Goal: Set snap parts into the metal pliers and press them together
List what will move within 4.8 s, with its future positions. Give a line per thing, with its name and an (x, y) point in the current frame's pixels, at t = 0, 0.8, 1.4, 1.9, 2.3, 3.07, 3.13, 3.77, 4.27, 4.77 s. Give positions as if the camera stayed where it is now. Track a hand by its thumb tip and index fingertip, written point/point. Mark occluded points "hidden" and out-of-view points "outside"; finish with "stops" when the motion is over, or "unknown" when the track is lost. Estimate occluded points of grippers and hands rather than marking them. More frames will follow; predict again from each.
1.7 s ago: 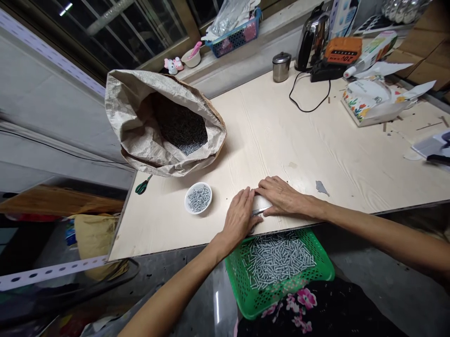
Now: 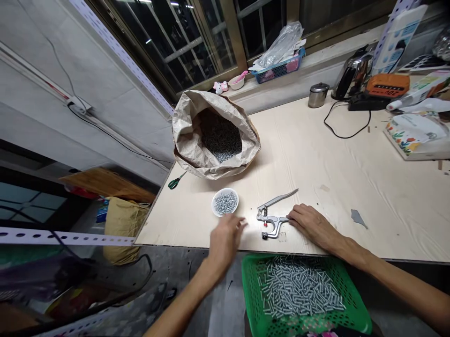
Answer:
metal snap pliers: (275, 218) (276, 220) (273, 221) (275, 226) (277, 226) stops
small metal snap part: (244, 223) (259, 224) (263, 228) (268, 238) (268, 239) (269, 238) (269, 238) (270, 237) (269, 239) hidden
left hand: (244, 224)/(245, 222) (256, 221)/(257, 226) (265, 228)/(263, 235) (271, 239)/(262, 246) (271, 238)/(263, 245) (272, 238)/(264, 245) (272, 237)/(264, 245) (269, 232)/(265, 239) (273, 238)/(266, 246) (272, 232)/(268, 230)
right hand: (291, 218)/(290, 222) (294, 220)/(289, 224) (292, 221)/(289, 225) (293, 224)/(294, 230) (289, 202)/(285, 199) (301, 235)/(287, 197) (301, 234)/(287, 198) (300, 231)/(294, 209) (302, 233)/(292, 205) (298, 231)/(294, 213)

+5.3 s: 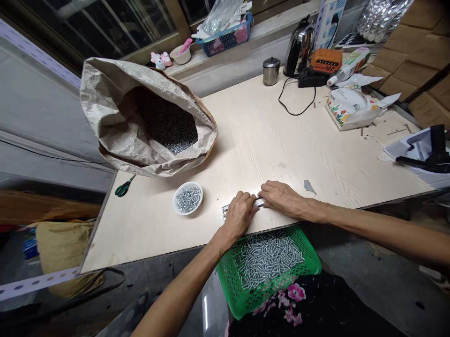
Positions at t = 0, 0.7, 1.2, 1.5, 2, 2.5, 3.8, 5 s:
metal snap pliers: (256, 203) (240, 213) (240, 207) (241, 207) (241, 207) (240, 207) (244, 211) (254, 205)
small metal snap part: hidden hidden hidden hidden (204, 204) (233, 218) (238, 226) hidden
left hand: (258, 206)/(256, 203) (233, 222)/(228, 231) (222, 228)/(223, 227) (188, 195)/(191, 196) (205, 204)/(207, 205) (234, 217)/(234, 222) (245, 223)/(236, 234) (261, 205)/(259, 187)
right hand: (263, 203)/(263, 200) (255, 211)/(254, 212) (256, 201)/(258, 206) (256, 201)/(256, 206) (257, 201)/(258, 206) (257, 201)/(259, 207) (258, 210)/(258, 207) (265, 207)/(257, 193)

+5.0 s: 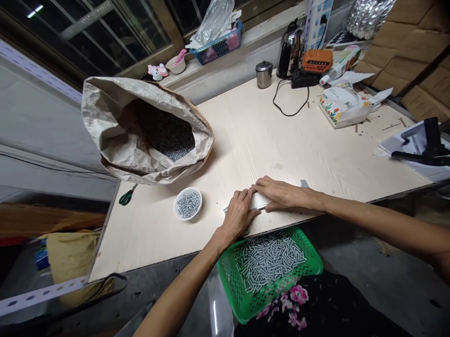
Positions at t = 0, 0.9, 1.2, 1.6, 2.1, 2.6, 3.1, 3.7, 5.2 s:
metal snap pliers: (253, 208) (241, 215) (242, 205) (241, 205) (242, 207) (241, 207) (238, 207) (234, 203) (241, 206)
small metal snap part: hidden hidden hidden hidden hidden hidden (196, 210) (233, 212) (235, 217)
left hand: (261, 207)/(257, 190) (236, 226)/(231, 234) (231, 226)/(230, 225) (231, 224)/(233, 226) (184, 209)/(187, 208) (185, 208)/(189, 210) (194, 207)/(196, 211) (232, 212)/(235, 211) (235, 215)/(235, 219)
right hand: (265, 209)/(256, 196) (259, 212)/(255, 208) (258, 198)/(258, 200) (257, 197)/(257, 199) (258, 198)/(256, 199) (257, 198)/(255, 200) (249, 204)/(241, 194) (237, 211)/(238, 209) (257, 203)/(257, 206)

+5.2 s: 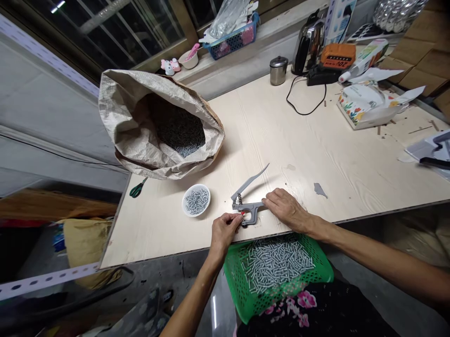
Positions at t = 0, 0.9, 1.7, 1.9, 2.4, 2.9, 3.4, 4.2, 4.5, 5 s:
metal snap pliers: (250, 206) (249, 211) (252, 214) (252, 214) (261, 210) (262, 205) (249, 214) (251, 204) stops
small metal snap part: (243, 216) (243, 222) (245, 229) (244, 229) hidden hidden hidden hidden hidden hidden
left hand: (243, 214)/(243, 218) (249, 221)/(244, 226) (252, 228)/(245, 237) (252, 226)/(244, 237) (265, 214)/(260, 196) (266, 206)/(265, 202) (242, 225)/(236, 234) (192, 202)/(194, 204) (194, 202)/(196, 204) (188, 199)/(189, 205)
right hand: (266, 204)/(266, 207) (266, 206)/(264, 210) (271, 217)/(256, 188) (271, 215)/(259, 191) (271, 213)/(262, 197) (267, 203)/(267, 202) (268, 214)/(266, 210) (267, 200)/(266, 200) stops

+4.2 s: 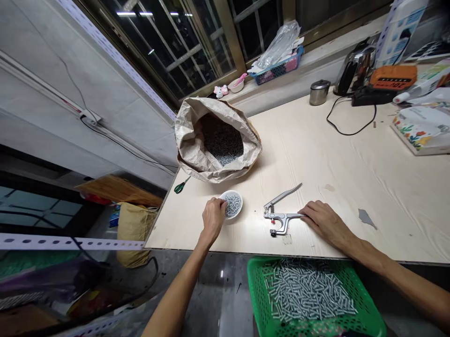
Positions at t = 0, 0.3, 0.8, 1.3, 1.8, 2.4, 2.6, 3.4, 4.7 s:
metal snap pliers: (282, 216) (279, 214) (279, 214) (279, 210) (279, 210) (279, 210) (279, 210) (279, 212) (280, 226)
small metal snap part: hidden hidden hidden (260, 216) (254, 230) (248, 231) (252, 229) (266, 221) (271, 239)
left hand: (227, 203)/(228, 205) (227, 204)/(229, 206) (225, 199)/(224, 205) (261, 219)/(263, 218) (257, 234)/(258, 233) (249, 232)/(250, 231) (249, 235)/(250, 232) (268, 219)/(267, 224) (281, 241)/(270, 245)
right hand: (301, 215)/(299, 215) (300, 215)/(297, 215) (300, 215)/(297, 214) (259, 214)/(261, 216) (257, 228)/(257, 232) (259, 224)/(261, 226) (239, 203)/(239, 204) (294, 213)/(293, 216) (287, 209)/(286, 208)

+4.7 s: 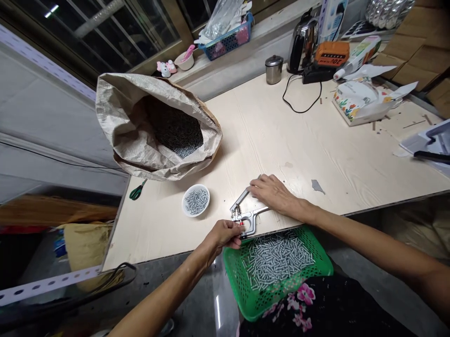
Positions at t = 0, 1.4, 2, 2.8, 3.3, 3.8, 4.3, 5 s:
metal snap pliers: (248, 213) (254, 215) (262, 214) (242, 203) (241, 199) (246, 191) (244, 194) (244, 194)
left hand: (251, 227)/(241, 233) (252, 226)/(245, 232) (265, 214)/(264, 194) (229, 203)/(230, 200) (221, 209)/(226, 215) (239, 233)/(245, 229) (193, 196)/(198, 195) (196, 198)/(199, 198)
right hand: (254, 195)/(252, 194) (277, 220)/(265, 190) (268, 214)/(262, 198) (260, 203)/(255, 192) (255, 198)/(258, 200) (259, 191)/(262, 193) (257, 193)/(260, 196) (255, 194)/(257, 196)

